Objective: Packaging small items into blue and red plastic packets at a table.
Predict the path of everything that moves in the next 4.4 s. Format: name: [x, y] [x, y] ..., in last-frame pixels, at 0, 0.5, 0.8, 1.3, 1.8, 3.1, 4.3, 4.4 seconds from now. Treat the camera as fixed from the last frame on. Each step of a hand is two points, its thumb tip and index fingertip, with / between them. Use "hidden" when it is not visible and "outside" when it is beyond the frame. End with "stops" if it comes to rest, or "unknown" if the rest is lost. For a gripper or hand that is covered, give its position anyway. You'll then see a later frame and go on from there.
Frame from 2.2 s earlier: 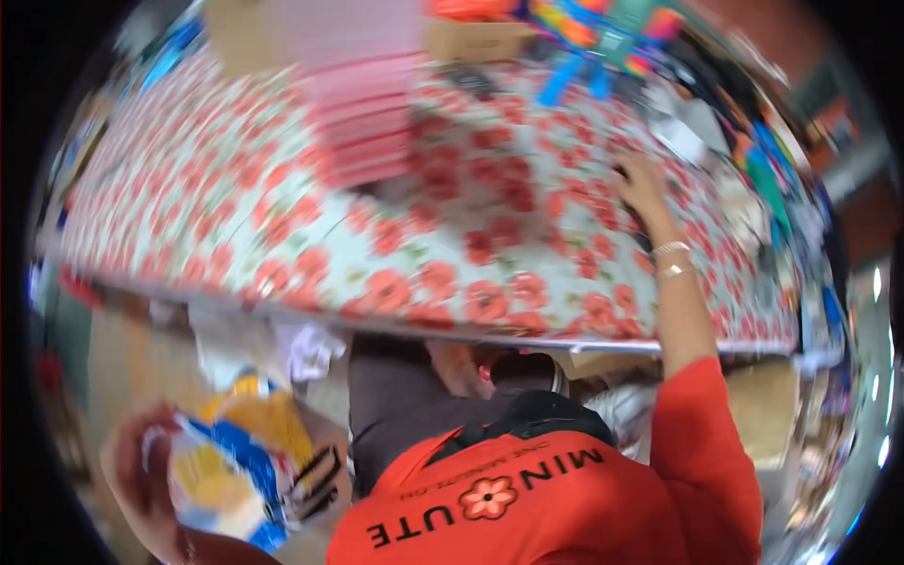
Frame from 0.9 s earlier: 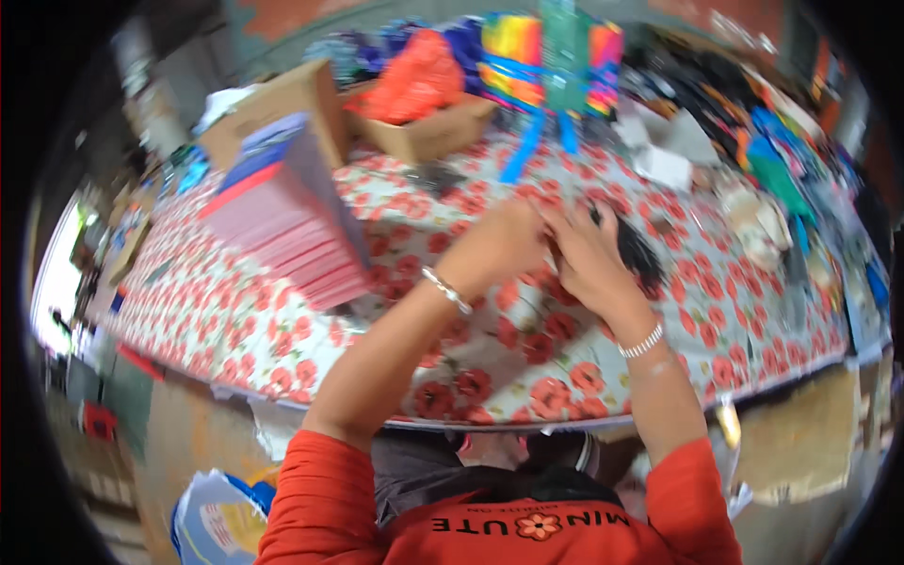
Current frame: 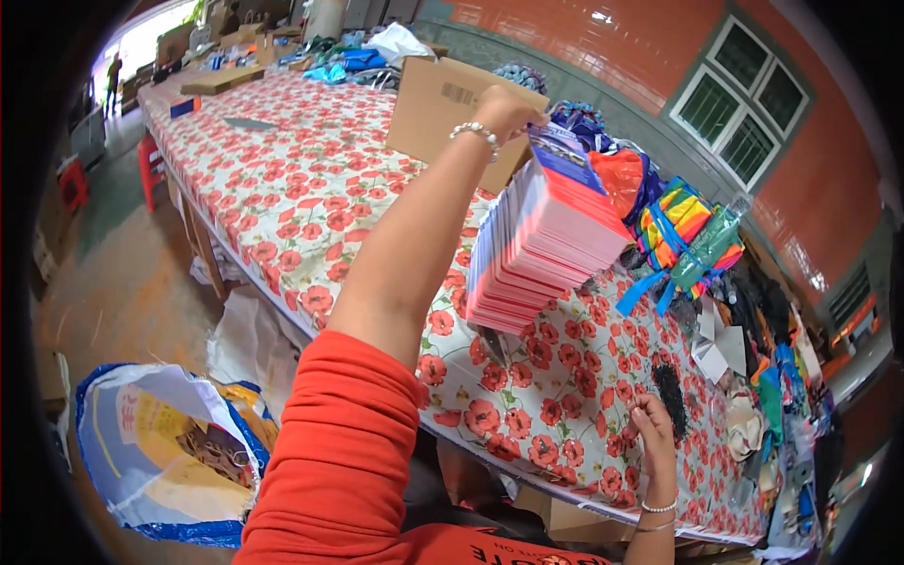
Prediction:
blue and red printed card: [572, 167] [579, 161] [601, 79] [608, 443] [619, 452] [610, 423] [631, 438] [628, 445]
black string tag fastener: hidden hidden hidden hidden hidden [668, 388] [662, 429] [662, 432]
left hand: [542, 120]/[536, 122] [544, 106]/[533, 107] [547, 19]/[545, 23] [617, 400]/[618, 386] [625, 420]/[631, 400] [653, 395]/[660, 390] [637, 435]/[657, 429] [634, 438]/[654, 435]
right hand: [636, 412]/[628, 407] [623, 403]/[620, 400] [638, 411]/[635, 406] [640, 395]/[642, 390] [654, 399]/[657, 386] [679, 395]/[671, 386] [654, 432]/[658, 422] [651, 435]/[657, 425]

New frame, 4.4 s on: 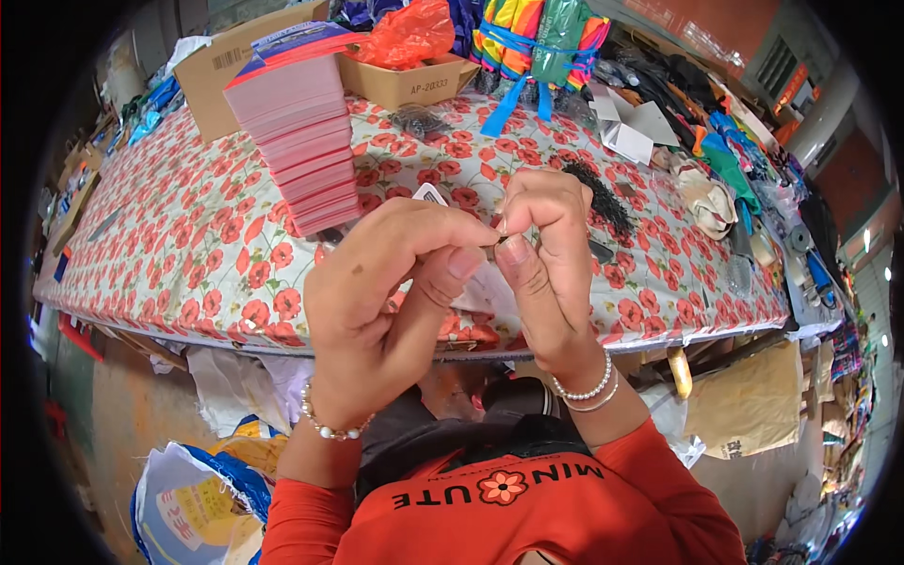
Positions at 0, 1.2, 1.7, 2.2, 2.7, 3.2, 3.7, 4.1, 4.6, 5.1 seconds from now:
blue and red printed card: [477, 275] [420, 325] [198, 507] hidden hidden hidden hidden hidden hidden hidden
black string tag fastener: [501, 237] [414, 267] [166, 538] hidden hidden hidden hidden hidden hidden hidden
left hand: [454, 265]/[478, 247] [394, 285]/[393, 221] [175, 552]/[172, 534] [173, 504]/[168, 497] [347, 359]/[367, 332] [526, 148]/[516, 147] [539, 154]/[530, 153] [530, 163]/[520, 167] [541, 150]/[543, 161] [520, 134]/[536, 140]
right hand: [490, 249]/[493, 231] [460, 281]/[440, 236] [403, 298]/[380, 278] [484, 206]/[474, 188] [570, 198]/[562, 192] [577, 184]/[572, 177] [580, 168]/[579, 151] [603, 166]/[605, 153] [589, 166]/[582, 152] [536, 180]/[530, 164]

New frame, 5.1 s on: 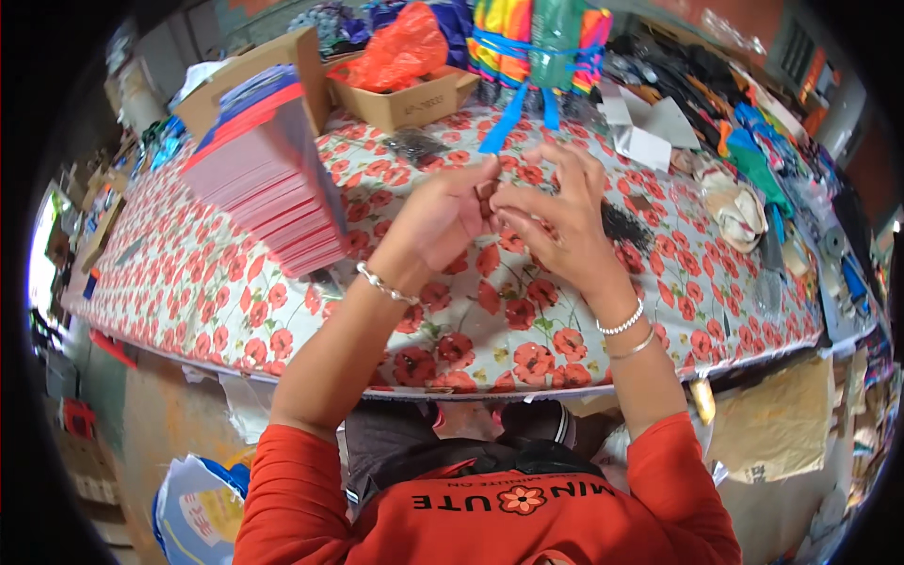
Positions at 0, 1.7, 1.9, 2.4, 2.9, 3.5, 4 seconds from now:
blue and red printed card: [247, 103] [391, 340] [410, 340] [415, 346] [415, 341] [432, 321] [448, 300]
left hand: [484, 167]/[502, 172] [323, 319]/[319, 281] [356, 329]/[345, 285] [370, 332]/[357, 286] [377, 324]/[364, 282] [366, 302]/[372, 273] [361, 301]/[370, 290]
right hand: [507, 217]/[497, 201] [371, 295]/[368, 284] [386, 287]/[386, 274] [397, 286]/[396, 268] [398, 276]/[394, 261] [398, 293]/[391, 289] [397, 292]/[403, 275]

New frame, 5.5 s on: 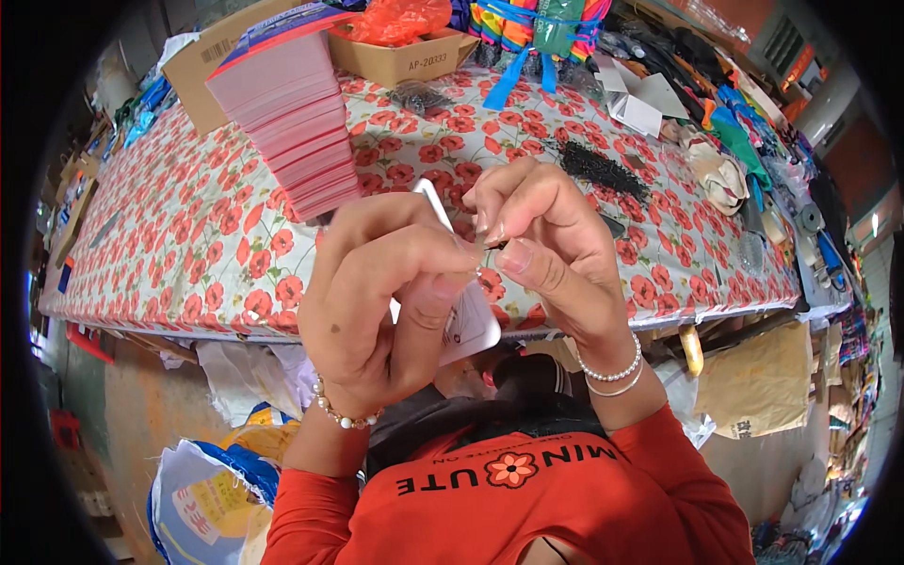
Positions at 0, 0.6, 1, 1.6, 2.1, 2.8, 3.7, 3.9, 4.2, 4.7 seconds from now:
blue and red printed card: [459, 297] [462, 269] [467, 292] [477, 326] [472, 344] [240, 392] hidden hidden hidden hidden
black string tag fastener: [493, 247] [490, 258] [493, 265] [495, 270] [511, 278] hidden hidden hidden hidden hidden
left hand: [456, 268]/[463, 242] [452, 279]/[452, 195] [454, 281]/[469, 187] [455, 282]/[468, 184] [467, 276]/[507, 189] [200, 452]/[203, 442] [162, 528]/[162, 519] [148, 427]/[146, 411] [362, 319]/[379, 293] [515, 149]/[499, 149]
right hand: [497, 267]/[495, 243] [486, 275]/[498, 256] [485, 278]/[502, 260] [489, 280]/[498, 259] [497, 300]/[494, 266] [493, 204]/[476, 181] [582, 139]/[588, 123] [618, 173]/[619, 160] [601, 177]/[596, 163] [574, 178]/[576, 166]

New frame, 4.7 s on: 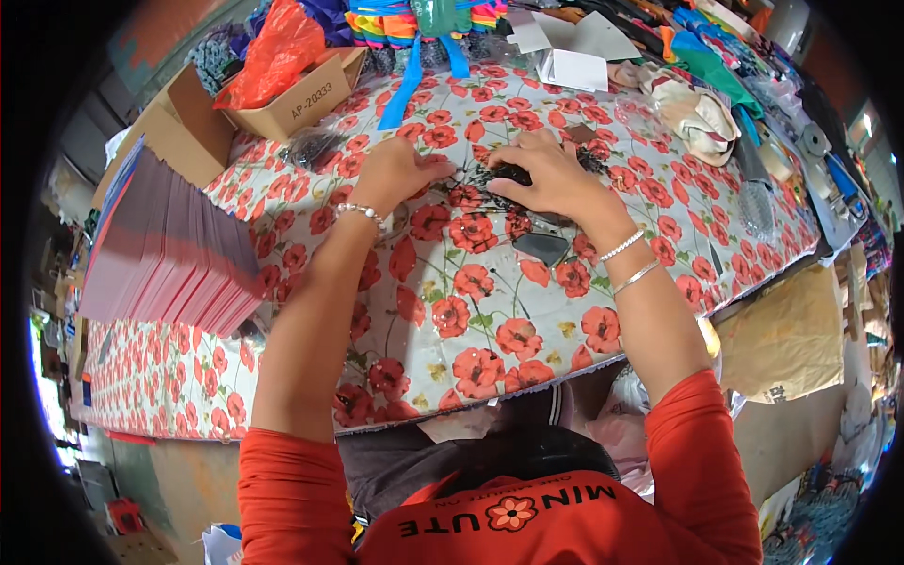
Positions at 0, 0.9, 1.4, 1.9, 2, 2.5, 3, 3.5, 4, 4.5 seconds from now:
blue and red printed card: [113, 202] [113, 202] [113, 202] [113, 202] [113, 202] [113, 202] [160, 173] [92, 159] [310, 434] [323, 428]
left hand: [425, 169]/[406, 176] [461, 123]/[468, 114] [438, 150]/[459, 133] [424, 134]/[429, 102] [428, 137]/[436, 103] [370, 183]/[375, 156] [125, 181]/[117, 189] unknown
right hand: [498, 185]/[499, 167] [543, 132]/[548, 131] [530, 148]/[531, 142] [502, 119]/[496, 107] [467, 119]/[451, 121] [425, 90]/[420, 101] [463, 187]/[460, 183] [416, 249]/[419, 248] [249, 418]/[240, 404] [270, 409]/[263, 395]

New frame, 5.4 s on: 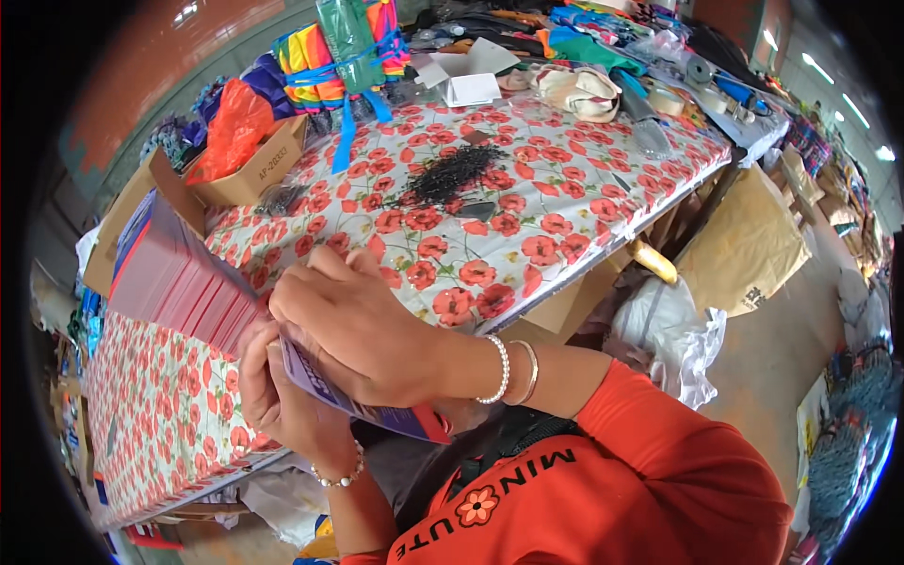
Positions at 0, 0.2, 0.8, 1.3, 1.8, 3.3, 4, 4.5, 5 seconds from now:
blue and red printed card: [353, 395] [319, 385] [353, 333] [392, 376] [396, 396] [380, 334] [302, 421] outside hidden
black string tag fastener: hidden hidden [275, 310] [272, 302] [277, 321] [302, 356] hidden hidden hidden
left hand: [276, 347]/[272, 325] [248, 333]/[247, 310] [266, 333]/[262, 307] [297, 343]/[288, 331] [293, 357]/[288, 339] [291, 374]/[216, 301] [238, 527]/[223, 502] outside outside
right hand: [292, 324]/[290, 315] [297, 315]/[297, 309] [308, 301]/[309, 293] [267, 281]/[254, 261] [265, 302]/[265, 305] [314, 352]/[300, 339] [249, 336]/[233, 315] [267, 323]/[259, 322] [418, 194]/[415, 182]

